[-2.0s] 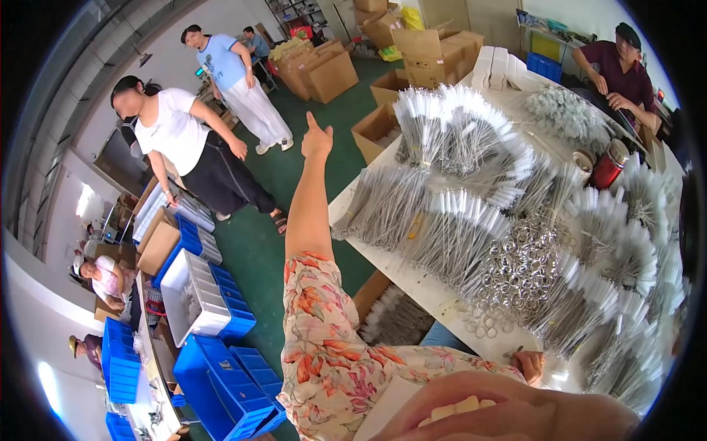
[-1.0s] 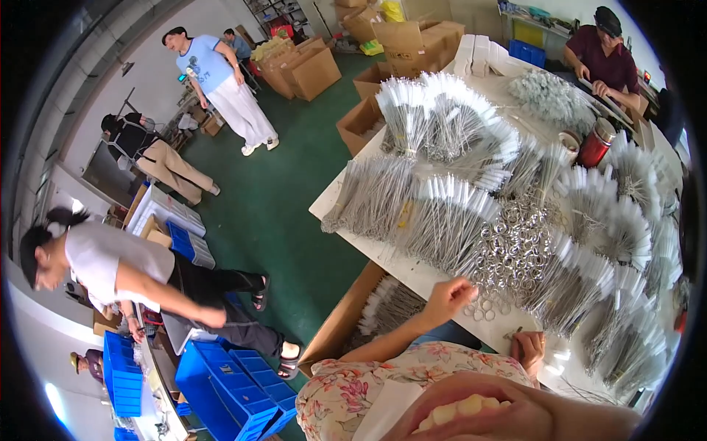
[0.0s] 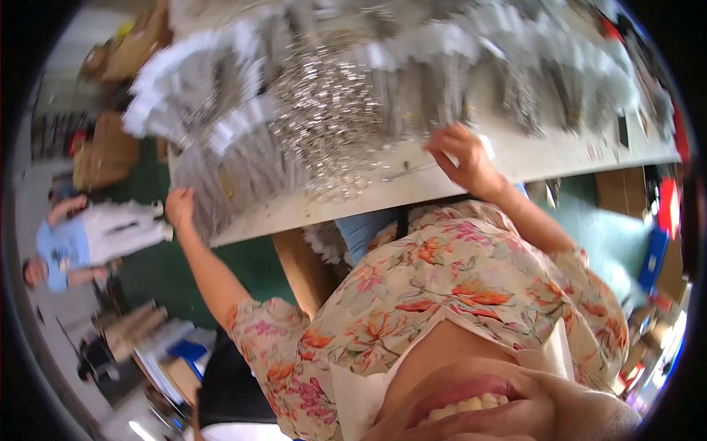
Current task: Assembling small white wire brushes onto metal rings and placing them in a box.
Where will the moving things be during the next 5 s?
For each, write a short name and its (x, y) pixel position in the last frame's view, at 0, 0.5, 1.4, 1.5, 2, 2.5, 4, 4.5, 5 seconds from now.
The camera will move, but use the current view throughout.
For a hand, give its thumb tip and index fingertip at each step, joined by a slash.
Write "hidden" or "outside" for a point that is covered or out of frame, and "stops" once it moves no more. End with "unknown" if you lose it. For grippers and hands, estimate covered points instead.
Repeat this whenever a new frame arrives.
bunch of white wire brushes: hidden hidden hidden hidden hidden hidden (473, 199) (593, 165) (495, 174)
left hand: (191, 189)/(186, 193) (235, 145)/(231, 153) (224, 148)/(222, 152) (216, 147)/(215, 147) (211, 154)/(207, 143) (318, 113)/(327, 101) (446, 191)/(436, 177) (389, 178)/(376, 170) (385, 177)/(381, 178)
right hand: (437, 149)/(430, 146) (409, 66)/(409, 57) (570, 19)/(567, 19) (606, 28)/(600, 30) (614, 95)/(616, 104) (615, 50)/(610, 37) (442, 175)/(445, 185) (539, 156)/(543, 159) (449, 181)/(445, 177)

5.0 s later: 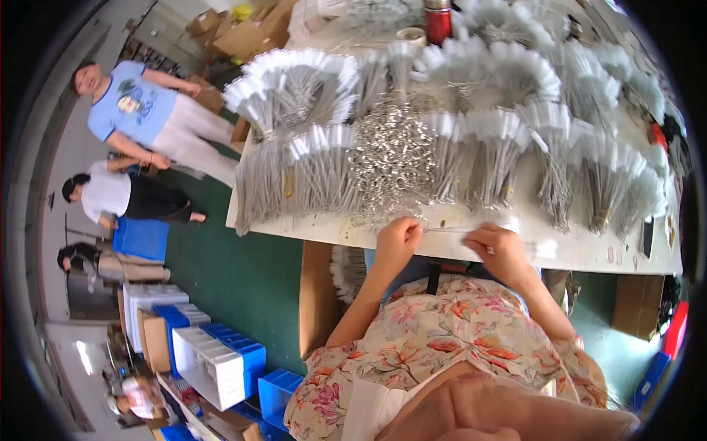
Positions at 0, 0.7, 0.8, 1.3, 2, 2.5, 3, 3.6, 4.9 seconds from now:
metal ring with white wire brushes: (458, 229) (426, 216) (425, 214) (407, 192) (397, 186) (400, 186) (374, 150) (358, 170) (396, 178)
bunch of white wire brushes: (514, 247) (450, 238) (458, 221) (431, 196) (417, 192) (406, 192) (379, 156) (362, 174) (402, 181)
left hand: (420, 228)/(416, 228) (411, 203)/(422, 183) (408, 203)/(414, 176) (398, 181)/(409, 153) (385, 166)/(394, 161) (377, 143)/(387, 139) (325, 101)/(346, 92) (311, 136)/(332, 127) (366, 152)/(367, 122)
right hand: (473, 243)/(470, 239) (429, 224)/(424, 224) (442, 203)/(432, 209) (423, 196)/(419, 192) (419, 187)/(411, 183) (411, 156)/(403, 157) (474, 195)/(470, 184) (487, 187)/(480, 178) (383, 140)/(379, 146)

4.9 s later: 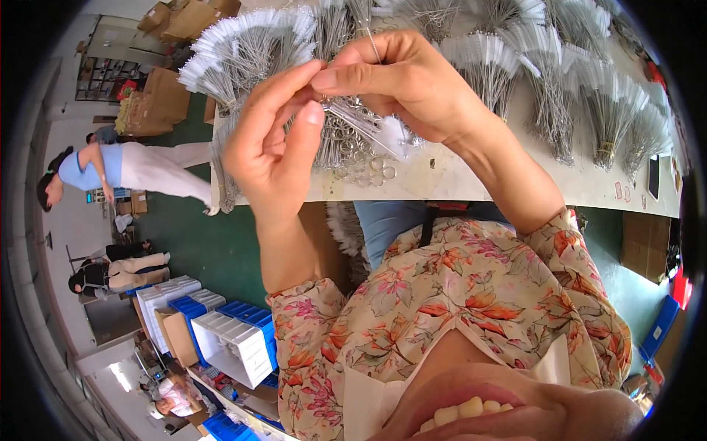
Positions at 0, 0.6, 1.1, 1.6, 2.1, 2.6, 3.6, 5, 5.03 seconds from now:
metal ring with white wire brushes: (359, 123) (352, 138) (331, 122) (340, 128) (329, 149) (298, 190) hidden hidden hidden
bunch of white wire brushes: (362, 126) (356, 140) (335, 126) (344, 131) (333, 151) (300, 192) hidden hidden hidden
single white wire brush: (370, 42) (355, 60) (390, 101) (414, 100) (389, 123) (342, 160) hidden hidden hidden
left hand: (313, 101)/(306, 67) (310, 119)/(293, 89) (296, 113)/(274, 83) (300, 105)/(282, 79) (291, 122)/(286, 102) (233, 146)/(258, 131) (326, 216)/(335, 212) (330, 6)/(331, 7) (344, 13)/(343, 13)
right hand: (325, 82)/(327, 91) (306, 101)/(314, 115) (327, 94)/(307, 79) (340, 106)/(323, 95) (337, 124)/(321, 114) (284, 166)/(277, 154) (417, 169)/(413, 170) outside outside

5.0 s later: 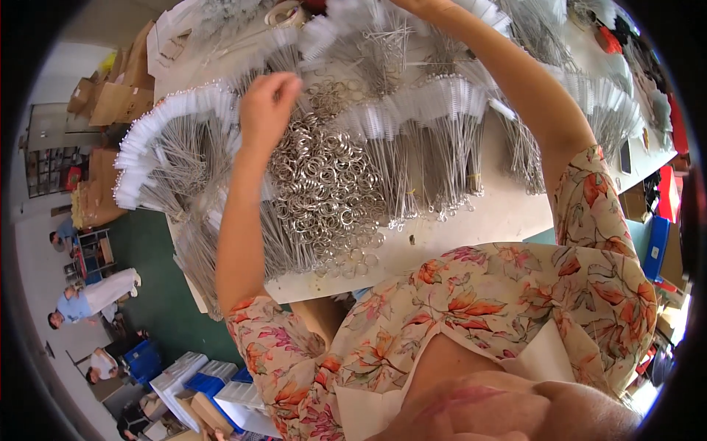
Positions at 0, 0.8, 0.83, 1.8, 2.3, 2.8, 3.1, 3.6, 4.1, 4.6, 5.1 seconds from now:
bunch of white wire brushes: hidden (255, 145) (257, 154) (250, 228) (244, 251) (255, 237) (265, 173) (415, 217) (429, 221) (532, 164) (426, 196)
metal ring: hidden hidden hidden hidden hidden hidden hidden hidden hidden (351, 177) (337, 168)
left hand: (277, 83)/(276, 81) (282, 192)/(276, 168) (286, 201)/(279, 177) (270, 259)/(279, 246) (265, 268)/(273, 258) (273, 258)/(281, 245) (330, 195)/(326, 169) (407, 199)/(405, 196) (430, 243)/(415, 203) (367, 199)/(366, 191) (349, 187)/(350, 184)
right hand: outside (394, 30)/(410, 30) (393, 33)/(409, 33) outside outside unknown

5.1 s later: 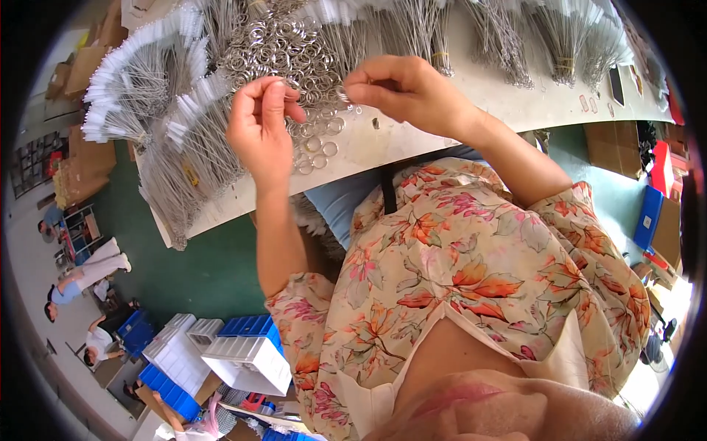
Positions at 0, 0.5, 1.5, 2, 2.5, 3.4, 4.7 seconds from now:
bunch of white wire brushes: (392, 101) (390, 113) (332, 121) (333, 131) (412, 119) (418, 124) (418, 124)
metal ring: (287, 87) (316, 121) (301, 114) (304, 127) (333, 137) (386, 157) (386, 157)
left hand: (283, 83)/(285, 82) (305, 110)/(303, 98) (299, 138)/(282, 110) (296, 140)/(287, 112) (265, 139)/(269, 125) (155, 189)/(153, 192) (150, 141)/(145, 137)
right hand: (355, 93)/(352, 97) (333, 133)/(326, 123) (309, 121)/(303, 129) (317, 138)/(319, 141) (367, 133)/(362, 130) (353, 29)/(363, 22) outside

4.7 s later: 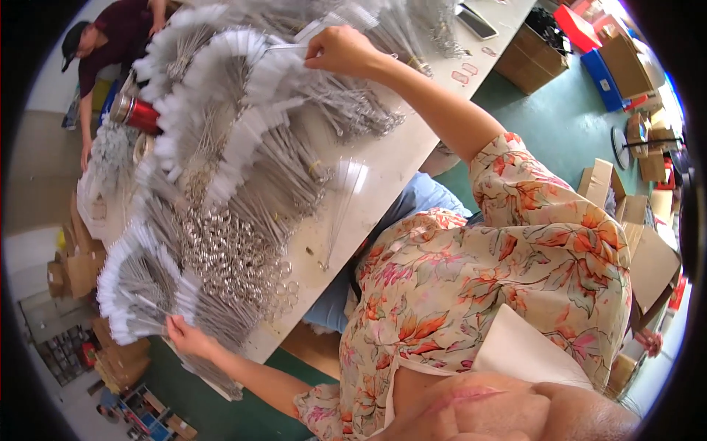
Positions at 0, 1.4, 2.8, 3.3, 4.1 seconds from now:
bunch of white wire brushes: (342, 209) (342, 209) (337, 208) (325, 271) (288, 282)
metal ring: (324, 266) (324, 266) (318, 256) (291, 286) (261, 286)
bunch of white wire brushes: (155, 305) (267, 317) (396, 168) (338, 268) (276, 287)
left hand: (173, 318)/(169, 316) (238, 256)/(225, 256) (316, 258)/(316, 263) (286, 293)/(277, 281) (260, 298)/(235, 287)
right hand: (309, 62)/(313, 56) (246, 219)/(235, 214) (368, 210)/(365, 209) (310, 282)/(314, 281) (266, 294)/(265, 287)

